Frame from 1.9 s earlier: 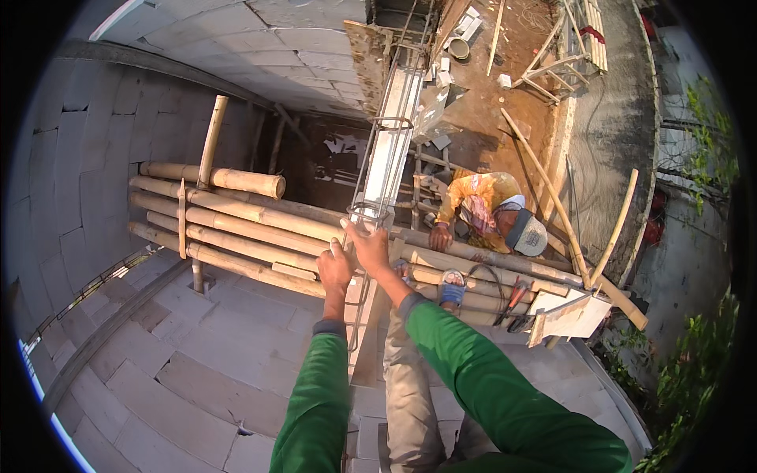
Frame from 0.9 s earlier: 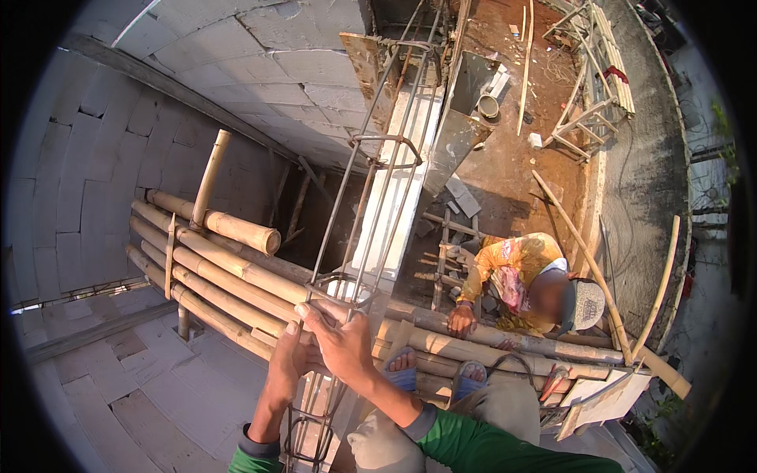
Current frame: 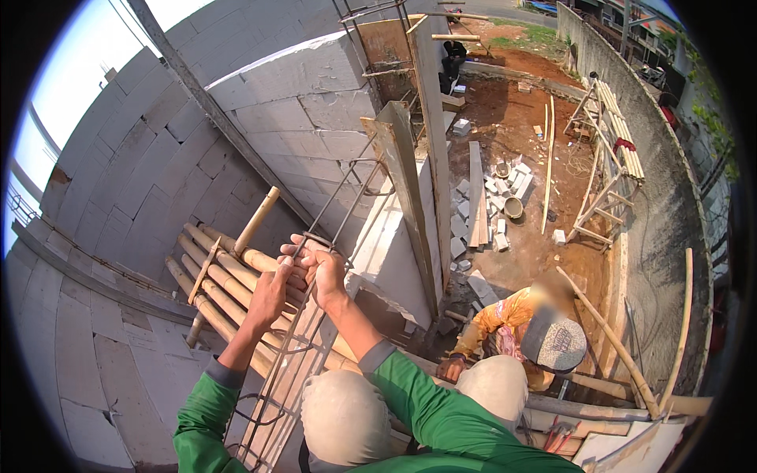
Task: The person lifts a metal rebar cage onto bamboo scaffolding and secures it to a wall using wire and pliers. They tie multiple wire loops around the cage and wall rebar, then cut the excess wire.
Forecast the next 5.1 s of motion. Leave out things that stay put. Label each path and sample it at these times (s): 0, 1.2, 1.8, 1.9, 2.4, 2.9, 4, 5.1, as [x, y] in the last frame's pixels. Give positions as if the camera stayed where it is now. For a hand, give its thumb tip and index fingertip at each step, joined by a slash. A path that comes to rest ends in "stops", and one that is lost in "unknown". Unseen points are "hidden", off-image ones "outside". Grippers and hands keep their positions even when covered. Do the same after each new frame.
steel rebar cage: [310, 263] [295, 322] [295, 309] [287, 305] [260, 297] [279, 304] [302, 293] [302, 293]
left hand: [284, 258]/[301, 286] [310, 365]/[255, 345] [287, 334]/[253, 314] [289, 337]/[256, 316] [267, 342]/[240, 313] [278, 341]/[253, 315] [335, 425]/[317, 370] [330, 441]/[335, 410]
right hand: [308, 261]/[294, 240] [368, 232]/[371, 246] [353, 185]/[355, 195] [333, 190]/[334, 195] [294, 189]/[302, 188] [312, 209]/[321, 203] [341, 282]/[349, 270] [446, 466]/[458, 448]

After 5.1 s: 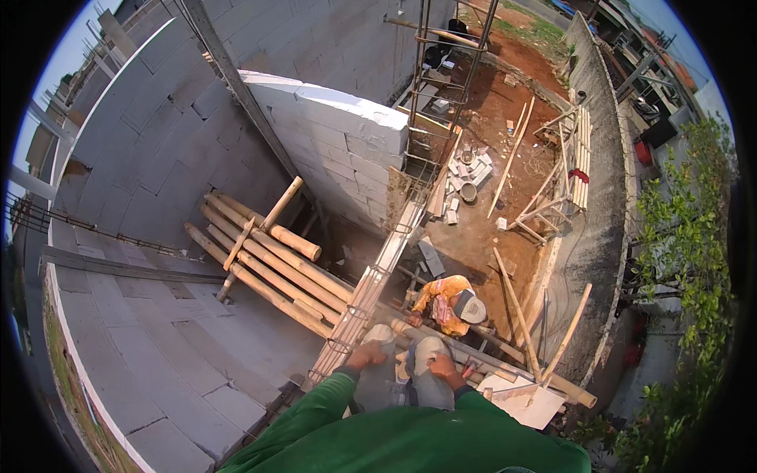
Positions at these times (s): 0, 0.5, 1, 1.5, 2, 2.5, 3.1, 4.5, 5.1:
left hand: [385, 353]/[380, 340] [312, 389]/[312, 388] [334, 374]/[335, 370] [301, 367]/[303, 367] [251, 303]/[254, 302] [212, 255]/[217, 255] [218, 221]/[220, 227] [395, 215]/[386, 215] [414, 204]/[413, 213]
right hand: [427, 361]/[429, 356] [434, 388]/[434, 387] [437, 393]/[437, 391] [430, 375]/[426, 376] [418, 319]/[418, 317] [405, 370]/[412, 376] [295, 354]/[297, 355] [344, 303]/[375, 313] [349, 313]/[369, 315]

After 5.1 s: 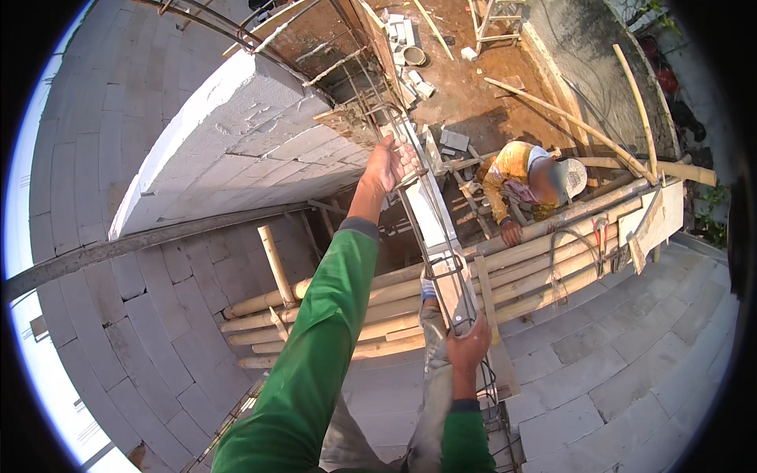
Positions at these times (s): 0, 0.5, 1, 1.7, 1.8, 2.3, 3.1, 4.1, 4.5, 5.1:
steel rebar cage: [446, 263] [430, 267] [427, 264] [435, 267] [435, 268] [425, 253] [442, 248] [451, 288] stops
left hand: [390, 129]/[403, 141] [380, 132]/[387, 145] [379, 137]/[388, 143] [387, 136]/[395, 145] [387, 135]/[395, 145] [385, 133]/[392, 141] [401, 128]/[411, 141] [431, 227]/[415, 228] [446, 221]/[430, 231] [438, 215]/[428, 229]
right hand: [454, 330]/[478, 313] [442, 314]/[475, 296] [388, 102]/[397, 92] [392, 85]/[393, 92] [391, 83]/[391, 91] [390, 81]/[391, 90] [447, 332]/[487, 311] [458, 350]/[485, 336] [461, 342]/[471, 333] [460, 336]/[471, 329]

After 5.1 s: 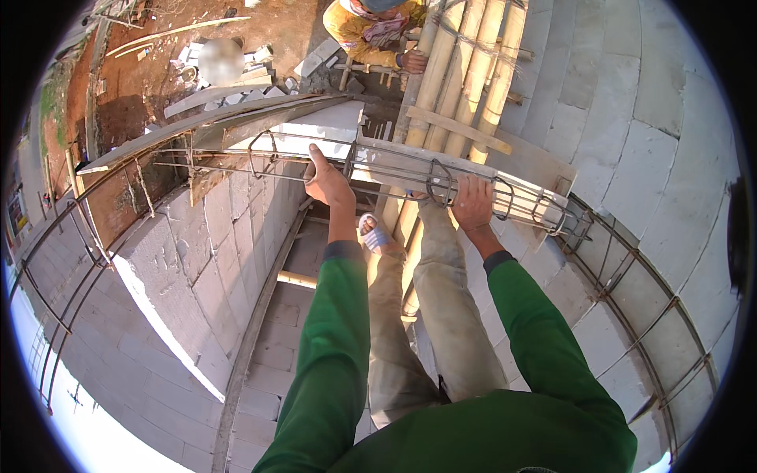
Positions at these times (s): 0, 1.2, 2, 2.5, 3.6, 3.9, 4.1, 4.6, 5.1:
steel rebar cage: [396, 175] [425, 169] [390, 143] [387, 146] [381, 165] [386, 176] [383, 173] [386, 169] [382, 165]
left hand: [311, 146]/[326, 158] [291, 160]/[298, 131] [315, 166]/[321, 153] [310, 142]/[316, 132] [307, 143]/[317, 132] [307, 165]/[299, 162] [324, 158]/[320, 143] [346, 118]/[333, 123] [342, 116]/[332, 118]
right hand: [459, 191]/[460, 177] [452, 183]/[458, 176] [476, 173]/[481, 153] [480, 175]/[479, 158] [462, 191]/[464, 174] [460, 193]/[461, 179] [460, 197]/[461, 179] [467, 198]/[465, 174] [472, 196]/[469, 172]

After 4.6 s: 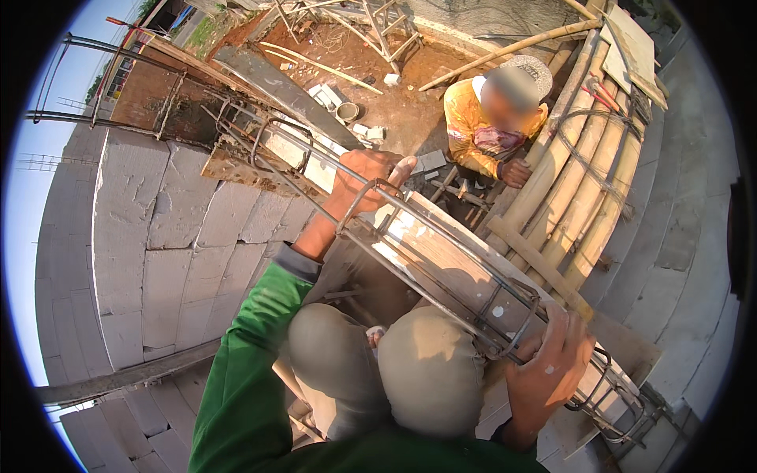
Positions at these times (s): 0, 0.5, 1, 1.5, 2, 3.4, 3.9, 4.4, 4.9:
steel rebar cage: [432, 258] [428, 251] [434, 253] [471, 273] [502, 295] [497, 291] [499, 284] [482, 258] [498, 286]
left hand: [411, 163]/[392, 171] [407, 164]/[395, 167] [401, 168]/[386, 167] [369, 147]/[374, 134] [367, 143]/[370, 129] [386, 141]/[373, 138] [395, 144]/[384, 142] [389, 146]/[379, 144] [382, 144]/[374, 140]
right hand: [534, 353]/[551, 309] [544, 352]/[558, 307] [534, 353]/[550, 305] [522, 333]/[554, 299] [629, 438]/[633, 437] [614, 438]/[621, 439] [614, 431]/[617, 433] [660, 422]/[673, 409] [633, 356]/[631, 348]

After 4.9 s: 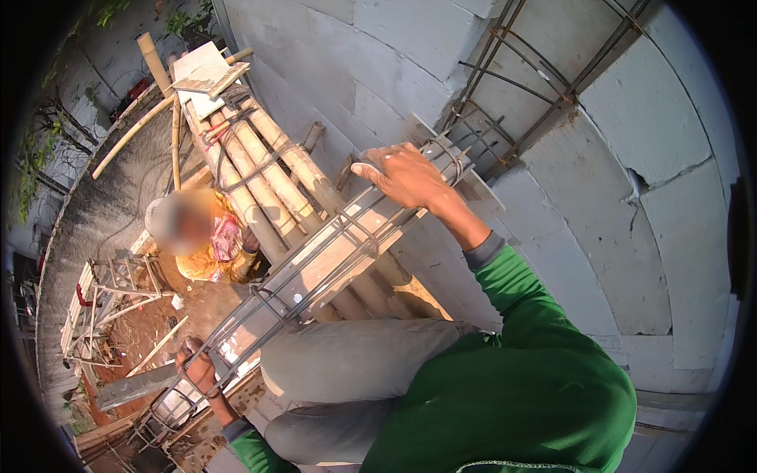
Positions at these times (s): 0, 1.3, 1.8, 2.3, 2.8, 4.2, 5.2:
steel rebar cage: [293, 290] [254, 322] [248, 338] [255, 324] [252, 325] [246, 342] [254, 342]
left hand: [192, 341]/[190, 345] [198, 329]/[197, 339] [202, 327]/[201, 340] [196, 334]/[195, 339] [197, 350]/[193, 351] [222, 354]/[221, 354] [224, 354]/[223, 356]
right hand: [358, 168]/[370, 161] [303, 305]/[254, 251] [310, 303]/[252, 276] [297, 314]/[247, 274] [279, 324]/[247, 273] [256, 316]/[254, 281] [263, 329]/[268, 305]

